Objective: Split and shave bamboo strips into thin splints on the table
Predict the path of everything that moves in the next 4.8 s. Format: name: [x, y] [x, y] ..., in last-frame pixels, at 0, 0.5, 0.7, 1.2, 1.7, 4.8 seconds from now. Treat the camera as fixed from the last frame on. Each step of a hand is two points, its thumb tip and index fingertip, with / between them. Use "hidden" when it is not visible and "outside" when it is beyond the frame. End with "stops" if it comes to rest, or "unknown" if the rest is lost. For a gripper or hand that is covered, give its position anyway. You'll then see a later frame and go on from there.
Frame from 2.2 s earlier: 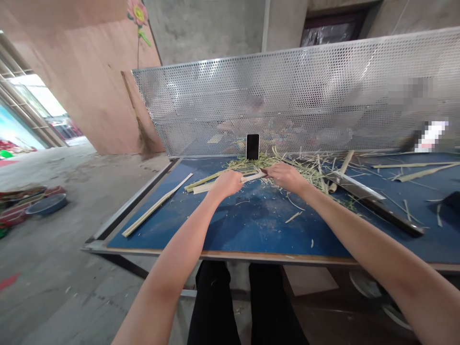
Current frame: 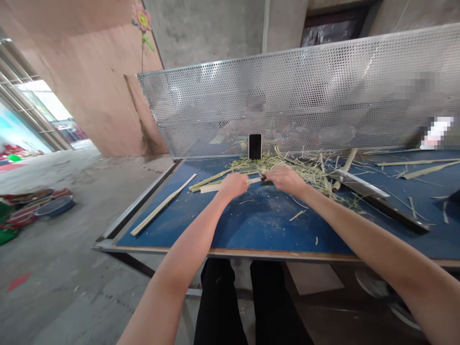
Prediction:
wide pale green bamboo strip: [246, 182] [248, 183] [240, 179] [238, 179] [245, 180] [259, 172]
small dark knife: [264, 177] [258, 182] [267, 173] [273, 174] [264, 176] [285, 180]
left hand: [245, 183]/[243, 185] [247, 184]/[245, 185] [239, 181]/[238, 182] [239, 180]/[237, 182] [243, 182]/[241, 183] [254, 184]/[247, 187]
right hand: [269, 178]/[262, 181] [264, 180]/[257, 183] [271, 175]/[264, 179] [272, 175]/[266, 179] [267, 178]/[262, 181] [328, 151]/[326, 157]

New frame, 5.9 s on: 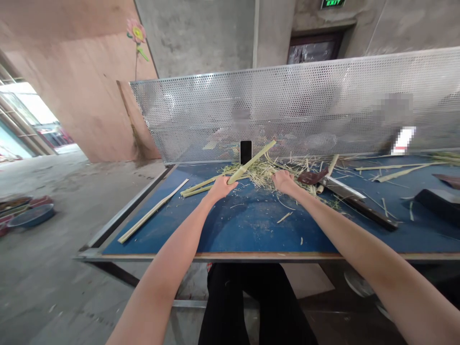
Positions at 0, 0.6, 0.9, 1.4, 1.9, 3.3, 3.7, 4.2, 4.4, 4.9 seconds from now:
wide pale green bamboo strip: [242, 171] [242, 171] [243, 171] [241, 174] [238, 178] stops
small dark knife: [275, 177] [278, 168] [277, 166] [283, 155] [274, 167] [272, 170] [251, 178] [269, 170] [277, 167] [277, 168]
right hand: [271, 175]/[273, 179] [276, 166]/[275, 169] [278, 164]/[274, 170] [282, 159]/[280, 166] [275, 163]/[272, 172] [273, 168]/[270, 175] [250, 178]/[250, 187] [270, 168]/[269, 176] [278, 166]/[276, 174] [277, 167]/[277, 174]

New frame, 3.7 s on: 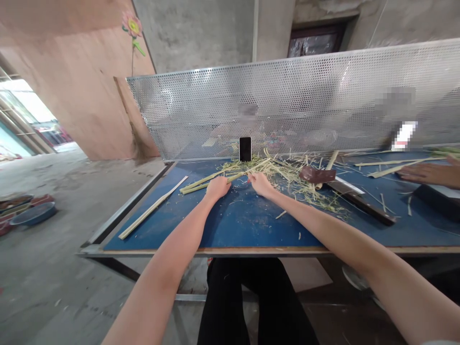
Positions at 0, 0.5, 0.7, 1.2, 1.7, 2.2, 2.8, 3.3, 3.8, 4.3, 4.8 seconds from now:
small dark knife: [249, 174] [268, 166] [275, 163] [276, 164] [273, 167] [250, 176] [271, 162] [268, 157] [268, 158] [265, 163] [254, 172]
right hand: [249, 175]/[249, 184] [269, 164]/[267, 172] [276, 162]/[275, 170] [276, 163]/[275, 170] [274, 168]/[274, 177] [250, 175]/[253, 184] [269, 158]/[268, 169] [268, 159]/[267, 170] [267, 161]/[266, 171] [265, 162]/[264, 172] [253, 172]/[256, 181]

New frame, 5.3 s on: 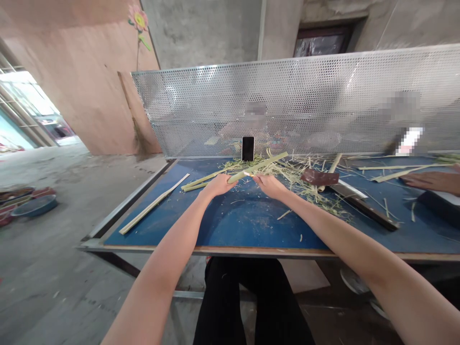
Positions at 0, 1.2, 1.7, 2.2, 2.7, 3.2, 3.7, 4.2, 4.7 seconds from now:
wide pale green bamboo strip: [247, 172] [245, 173] [246, 174] [234, 167] [236, 157] [234, 153] [237, 163] [239, 170] [238, 170]
small dark knife: [251, 175] [257, 170] [270, 162] [282, 155] [277, 162] [270, 165] [268, 168] stops
left hand: [238, 182]/[231, 188] [239, 188]/[235, 191] [238, 190]/[231, 192] [233, 170]/[234, 179] [234, 171]/[238, 168] [230, 160]/[237, 159] [234, 167]/[241, 168] [237, 169]/[243, 171] [234, 165]/[240, 169]

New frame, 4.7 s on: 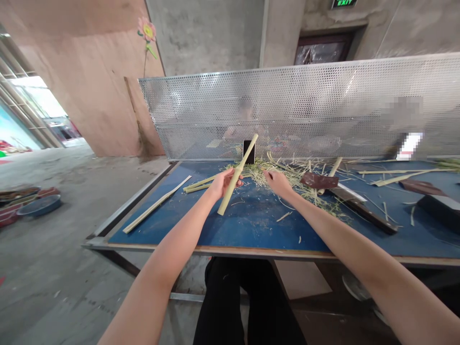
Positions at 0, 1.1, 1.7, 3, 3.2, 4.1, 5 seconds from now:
wide pale green bamboo strip: [239, 172] [235, 183] [237, 189] [232, 181] stops
small dark knife: [267, 173] [266, 175] [264, 176] [260, 177] [260, 178] stops
left hand: [234, 168]/[240, 171] [236, 171]/[237, 175] [245, 180]/[246, 180] [238, 169]/[247, 176] [235, 168]/[246, 176] [238, 171]/[243, 182] [240, 179]/[240, 184]
right hand: [263, 171]/[268, 181] [261, 173]/[267, 182] [259, 174]/[266, 183] [258, 174]/[259, 183] [257, 174]/[259, 185] [257, 174]/[260, 186] [253, 178]/[256, 185]

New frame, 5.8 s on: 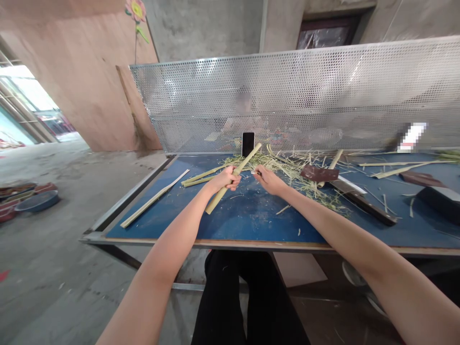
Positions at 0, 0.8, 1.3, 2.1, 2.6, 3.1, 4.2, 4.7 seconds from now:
small dark knife: [256, 172] [255, 172] [250, 174] [248, 177] [248, 178] [248, 177] [246, 176] [249, 173]
left hand: [243, 178]/[239, 173] [244, 177]/[239, 176] [244, 181]/[237, 183] [248, 181]/[244, 183] [249, 182]/[247, 185] [248, 183]/[246, 184] [247, 183]/[242, 183] [250, 182]/[242, 180]
right hand: [253, 174]/[257, 176] [254, 172]/[255, 177] [252, 173]/[253, 179] [247, 179]/[254, 186] [248, 180]/[253, 188] [248, 179]/[255, 187] [250, 179]/[252, 185] [251, 172]/[255, 175]

